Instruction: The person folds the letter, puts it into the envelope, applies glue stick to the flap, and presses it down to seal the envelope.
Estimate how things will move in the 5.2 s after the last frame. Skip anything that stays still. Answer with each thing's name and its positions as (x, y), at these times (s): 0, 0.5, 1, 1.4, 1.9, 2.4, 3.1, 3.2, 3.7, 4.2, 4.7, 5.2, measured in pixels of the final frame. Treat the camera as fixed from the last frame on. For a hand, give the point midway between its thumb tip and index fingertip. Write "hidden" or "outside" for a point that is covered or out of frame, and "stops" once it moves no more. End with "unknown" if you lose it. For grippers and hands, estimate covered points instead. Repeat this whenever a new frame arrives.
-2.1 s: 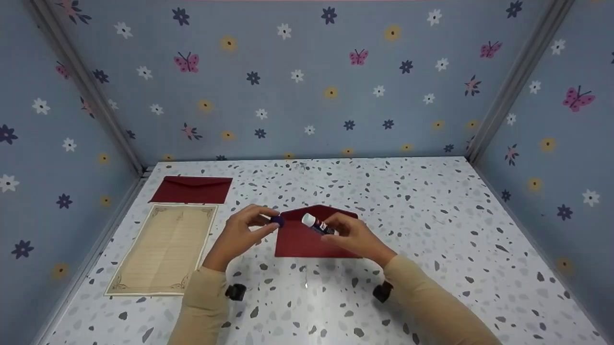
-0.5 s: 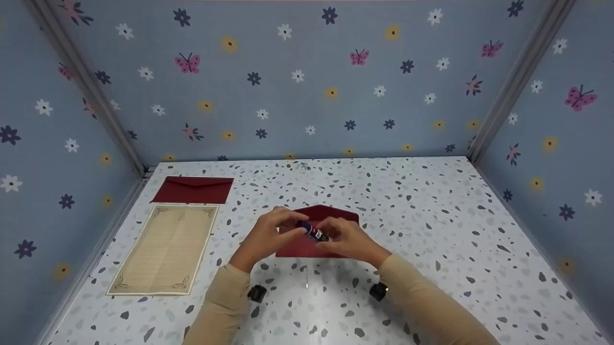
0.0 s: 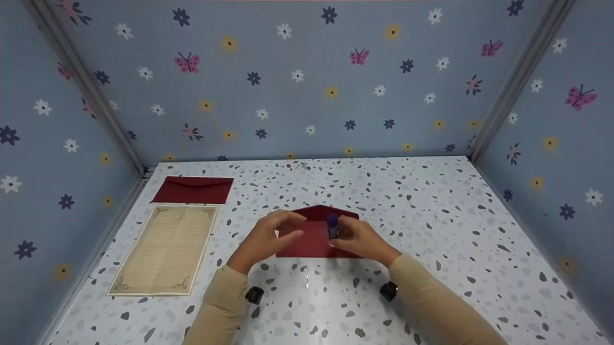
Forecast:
glue stick: (333, 231) (374, 220) (406, 215) stops
dark blue glue stick cap: (332, 220) (376, 211) (409, 205) stops
left hand: (297, 223) (288, 229) (281, 230) (278, 229) (276, 228) (283, 218) (299, 219) (299, 219) (302, 221) (305, 231) stops
right hand: (323, 232) (362, 222) (395, 213) (399, 213) (401, 197) (379, 192) (336, 217) (334, 217) (331, 218) (329, 228) (332, 232) (333, 233)

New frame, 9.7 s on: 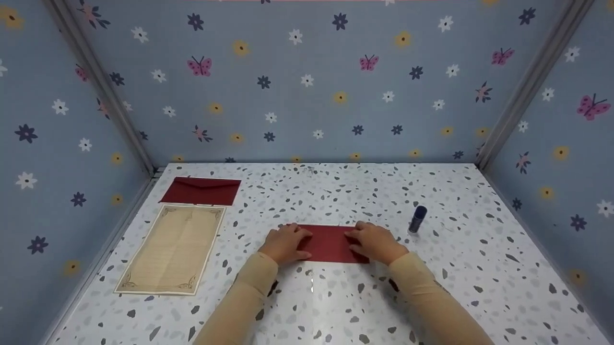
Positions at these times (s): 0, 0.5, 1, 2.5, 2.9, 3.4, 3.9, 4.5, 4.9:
dark red envelope: (326, 243) (326, 243) (327, 243) (325, 243) (325, 242) (324, 228) (321, 209) (320, 195) (319, 192)
left hand: (305, 240) (303, 240) (299, 240) (302, 263) (304, 264) (305, 249) (304, 226) (303, 210) (304, 208)
right hand: (340, 236) (342, 237) (343, 237) (339, 263) (336, 262) (335, 248) (329, 227) (325, 211) (324, 209)

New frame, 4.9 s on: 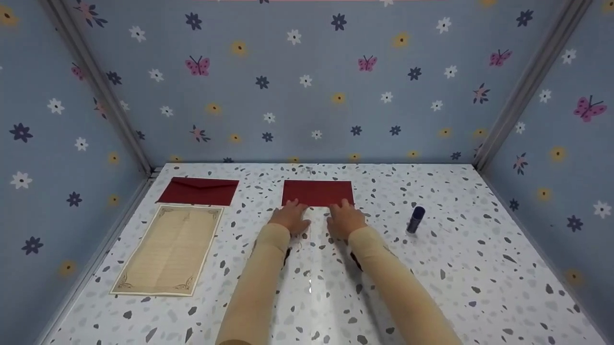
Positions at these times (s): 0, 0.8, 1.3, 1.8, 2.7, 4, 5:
cream letter paper with ornate border: (171, 248) (171, 248) (171, 248) (171, 248) (169, 248) (223, 258) (253, 259)
left hand: (302, 209) (301, 225) (293, 244) (260, 235) (183, 233) (225, 253) (248, 254)
right hand: (322, 210) (325, 221) (328, 234) (306, 242) (274, 250) (276, 249) (275, 257)

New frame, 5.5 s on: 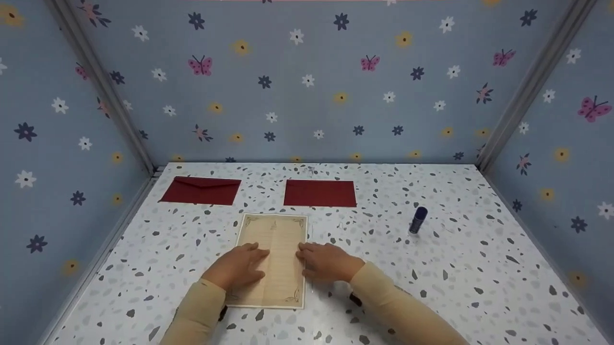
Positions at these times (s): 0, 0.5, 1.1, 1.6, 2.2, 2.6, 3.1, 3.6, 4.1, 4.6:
cream letter paper with ornate border: (269, 259) (292, 257) (316, 256) (324, 255) stops
left hand: (260, 257) (283, 259) (306, 257) (314, 258) (302, 276) stops
right hand: (293, 258) (314, 255) (337, 252) (344, 249) (346, 248) (345, 249) (340, 229) (336, 220) (334, 220) (332, 212)

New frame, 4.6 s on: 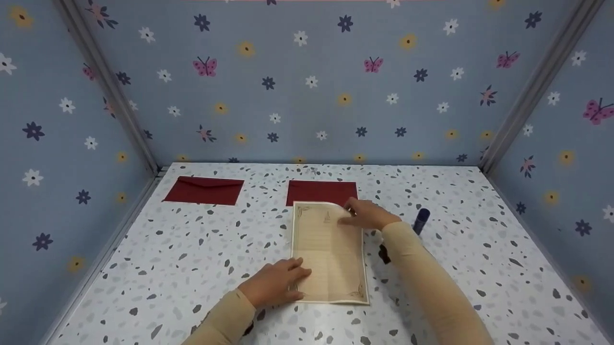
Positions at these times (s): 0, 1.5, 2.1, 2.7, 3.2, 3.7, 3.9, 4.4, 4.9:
cream letter paper with ornate border: (328, 254) (327, 264) (329, 272) stops
right hand: (335, 213) (333, 263) (331, 266) (334, 269) (335, 270) (326, 263) (328, 262) (349, 263) (351, 262)

